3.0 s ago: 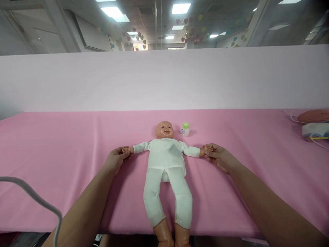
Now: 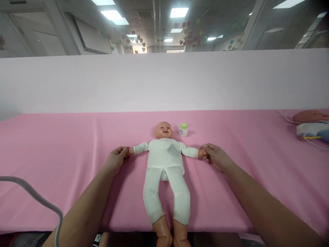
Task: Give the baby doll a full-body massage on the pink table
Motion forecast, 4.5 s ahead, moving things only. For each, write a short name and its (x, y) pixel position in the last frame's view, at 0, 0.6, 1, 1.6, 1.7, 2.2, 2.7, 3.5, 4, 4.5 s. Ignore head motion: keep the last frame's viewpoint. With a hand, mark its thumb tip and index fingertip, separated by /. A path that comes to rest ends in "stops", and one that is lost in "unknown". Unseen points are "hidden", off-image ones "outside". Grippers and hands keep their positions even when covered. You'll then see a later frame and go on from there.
left hand: (130, 148)/(131, 149) (129, 149)/(126, 147) (134, 142)/(132, 138) (159, 154)/(162, 148) (153, 147)/(153, 141) (125, 143)/(126, 145) (154, 150)/(154, 146) (128, 140)/(130, 140) (143, 142)/(143, 139) (157, 155)/(159, 147)
right hand: (202, 145)/(202, 151) (202, 150)/(207, 147) (196, 139)/(202, 133) (176, 158)/(169, 156) (179, 151)/(177, 145) (198, 141)/(200, 143) (179, 155)/(173, 149) (196, 139)/(198, 137) (185, 147)/(186, 137) (175, 160)/(169, 157)

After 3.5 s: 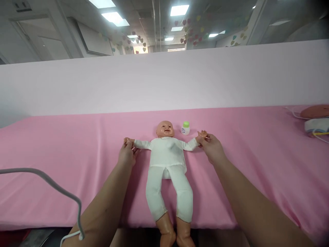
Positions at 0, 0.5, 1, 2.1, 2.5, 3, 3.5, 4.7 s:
left hand: (130, 140)/(132, 140) (145, 141)/(144, 138) (158, 153)/(161, 146) (155, 149)/(156, 142) (158, 150)/(159, 144) (133, 142)/(133, 141) (154, 148)/(152, 141) (133, 140)/(133, 140)
right hand: (197, 137)/(200, 135) (186, 145)/(188, 136) (177, 158)/(170, 156) (181, 154)/(176, 145) (180, 156)/(172, 152) (197, 140)/(200, 138) (183, 149)/(180, 141) (197, 139)/(201, 136)

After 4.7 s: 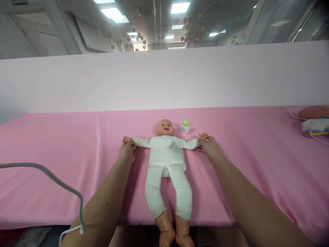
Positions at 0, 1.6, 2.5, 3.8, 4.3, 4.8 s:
left hand: (133, 138)/(133, 139) (131, 138)/(132, 139) (157, 150)/(160, 144) (132, 147)/(128, 144) (155, 210)/(155, 192) (155, 225)/(154, 207)
right hand: (197, 138)/(201, 135) (197, 137)/(202, 134) (178, 154)/(171, 150) unknown

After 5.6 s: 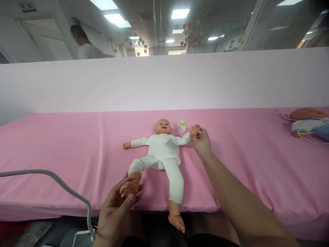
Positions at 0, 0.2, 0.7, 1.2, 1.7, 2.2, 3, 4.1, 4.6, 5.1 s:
left hand: (133, 193)/(128, 179) (147, 185)/(145, 172) (156, 167)/(155, 157) (140, 222)/(138, 207) (147, 207)/(147, 195) (155, 180)/(155, 170) (144, 219)/(142, 204) (155, 189)/(154, 178) unknown
right hand: (190, 133)/(195, 129) (177, 140)/(177, 130) (170, 146)/(164, 140) (192, 136)/(196, 135) (184, 137)/(188, 129) (170, 147)/(165, 142) (191, 137)/(195, 136) (175, 142)/(174, 134) (190, 138)/(197, 132) (183, 138)/(186, 131)

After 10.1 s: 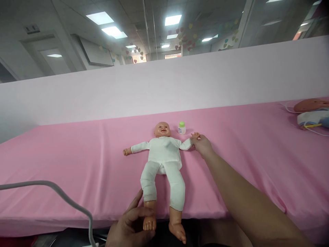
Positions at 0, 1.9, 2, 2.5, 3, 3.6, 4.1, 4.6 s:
left hand: (154, 235)/(149, 217) (137, 229)/(135, 206) (129, 204)/(129, 192) (135, 153)/(124, 148) (132, 151)/(128, 150) (146, 141)/(143, 137) (157, 146)/(159, 142) (133, 142)/(135, 142)
right hand: (191, 136)/(193, 136) (203, 144)/(207, 143) (198, 154)/(199, 151) (182, 224)/(171, 208) (194, 217)/(192, 194) (192, 186)/(196, 166) (172, 162)/(171, 151) (187, 222)/(184, 200)

